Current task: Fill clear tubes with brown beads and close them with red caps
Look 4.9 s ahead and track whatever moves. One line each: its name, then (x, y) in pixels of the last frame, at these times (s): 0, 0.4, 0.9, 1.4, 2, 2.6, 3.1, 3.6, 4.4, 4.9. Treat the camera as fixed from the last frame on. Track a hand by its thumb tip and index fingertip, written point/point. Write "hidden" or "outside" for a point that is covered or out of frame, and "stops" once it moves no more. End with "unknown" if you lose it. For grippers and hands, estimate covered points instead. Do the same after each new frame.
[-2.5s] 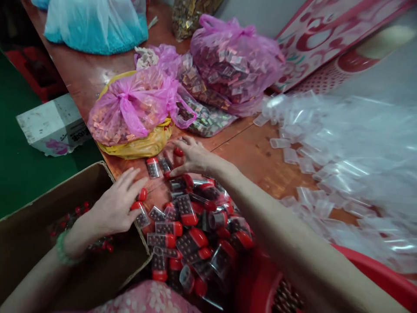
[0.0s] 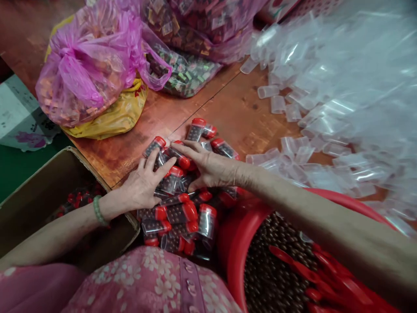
bunch of filled red-capped tubes: (176, 172) (177, 165) (64, 220) hidden hidden hidden hidden hidden hidden hidden
bunch of filled red-capped tubes: hidden hidden hidden (162, 217) (171, 201) (173, 164) (108, 194) (81, 210) hidden hidden
bunch of filled red-capped tubes: hidden hidden (179, 148) (179, 148) (179, 148) (179, 148) (179, 148) (179, 148) (161, 146) (119, 161)
left hand: (159, 196)/(173, 159) (177, 183)/(181, 157) (76, 230)/(73, 199) (135, 247)/(152, 225) (166, 216)/(172, 194) (167, 178)/(168, 169) (107, 204)/(103, 193) (83, 209)/(84, 203) (148, 157)/(154, 129) (120, 172)/(123, 149)
right hand: (189, 189)/(170, 144) (180, 175)/(165, 140) (82, 228)/(54, 198) (178, 249)/(149, 197) (180, 214)/(167, 175) (174, 179)/(165, 155) (109, 206)/(102, 183) (90, 223)/(81, 203) (168, 158)/(161, 131) (128, 184)/(121, 148)

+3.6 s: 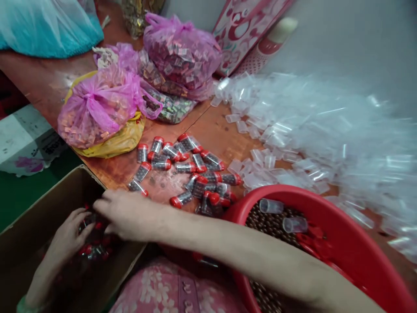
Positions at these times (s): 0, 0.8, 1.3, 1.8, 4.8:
bunch of filled red-capped tubes: (167, 154) (161, 161) (135, 170) (97, 212) hidden
bunch of filled red-capped tubes: hidden hidden (211, 170) (211, 170) (205, 193)
left hand: (94, 224)/(92, 218) (151, 171)/(154, 148) (134, 180)/(136, 162) (92, 216)/(91, 197) (216, 258)/(221, 231)
right hand: (107, 230)/(98, 212) (168, 172)/(159, 150) (140, 191)/(133, 162) (108, 213)/(100, 201) (225, 190)/(224, 187)

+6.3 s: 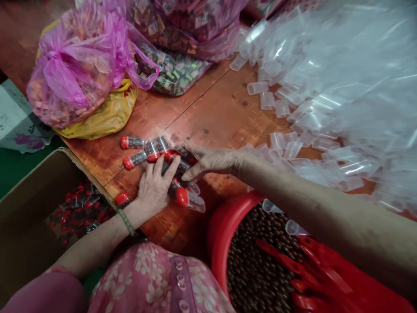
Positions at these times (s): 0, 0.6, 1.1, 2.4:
bunch of filled red-capped tubes: (175, 165) (157, 166) (80, 209) hidden
bunch of filled red-capped tubes: hidden (169, 211) (169, 211) (170, 177)
left hand: (167, 185)/(177, 158) (146, 174)/(151, 144) (88, 219)/(74, 189) (167, 197)/(166, 181)
right hand: (183, 179)/(170, 157) (150, 190)/(142, 154) (91, 226)/(90, 194) (174, 185)/(162, 175)

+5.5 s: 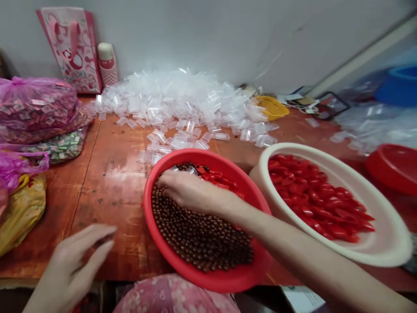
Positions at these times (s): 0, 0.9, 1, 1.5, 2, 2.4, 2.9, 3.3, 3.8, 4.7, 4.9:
clear plastic tube: hidden hidden hidden hidden (182, 192) (186, 191) (192, 190) (197, 189) (196, 192) (195, 211) (200, 211)
clear plastic tube: hidden (202, 176) (193, 178) (195, 187) (197, 192) (200, 191) (203, 191) (206, 190) (197, 192) (195, 195) (195, 195)
red plastic cap: hidden hidden hidden hidden hidden hidden hidden hidden hidden (226, 211) (247, 198)
right hand: (168, 190)/(157, 192) (202, 180)/(190, 173) (198, 181)/(189, 179) (197, 188)/(192, 189) (196, 194)/(193, 192) (200, 183)/(193, 187) (198, 199)/(194, 195) (198, 197)/(194, 192) (188, 199)/(186, 195) (221, 218)/(217, 219) (232, 201)/(227, 204)

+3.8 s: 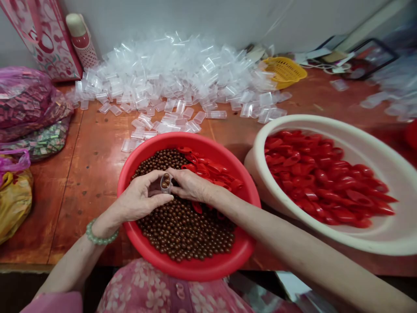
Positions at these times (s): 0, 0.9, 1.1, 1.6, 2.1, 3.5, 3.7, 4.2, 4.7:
clear plastic tube: (162, 183) (154, 204) (161, 204) (160, 210) (154, 207) (153, 206) (150, 207) (152, 202) (146, 201)
red plastic cap: hidden (197, 203) (208, 192) (179, 203) (184, 194) (162, 185) (159, 181) (148, 186) (143, 192)
left hand: (175, 199)/(178, 182) (170, 216)/(172, 201) (175, 213)/(177, 199) (176, 222)/(177, 211) (169, 223)/(172, 199) (144, 180)/(171, 196) (150, 194)/(167, 196) (171, 208)/(176, 195) (168, 202)/(165, 208)
right hand: (167, 188)/(166, 184) (192, 207)/(190, 208) (194, 191)/(191, 195) (166, 215)/(172, 209) (181, 181)/(174, 179) (167, 185)/(169, 173) (163, 182)/(165, 168) (161, 188)/(153, 176) (159, 193)/(152, 189)

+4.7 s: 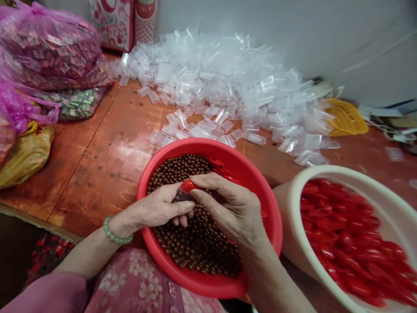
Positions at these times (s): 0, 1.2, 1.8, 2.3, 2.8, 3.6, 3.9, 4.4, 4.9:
clear plastic tube: (183, 197) (182, 201) (174, 204) (175, 205) (160, 213) (103, 190) (88, 184) stops
clear plastic tube: (191, 185) (191, 185) (191, 185) (191, 185) (191, 185) (193, 179) (195, 180) (189, 198) (191, 195)
red plastic cap: (189, 186) (185, 191) (178, 190) (176, 193) (163, 200) (100, 179) stops
left hand: (205, 205)/(193, 210) (206, 207)/(204, 210) (180, 172)/(192, 195) (173, 181)/(178, 194) (163, 195)/(173, 194) (126, 180)/(126, 165) (182, 189)/(191, 167) (187, 209)/(203, 175) (201, 211)/(204, 200)
right hand: (192, 192)/(189, 185) (175, 208)/(181, 180) (165, 210)/(172, 179) (170, 212)/(173, 183) (164, 224)/(168, 189) (190, 185)/(187, 172) (194, 188)/(188, 179) (193, 207)/(185, 197) (229, 187)/(222, 180)

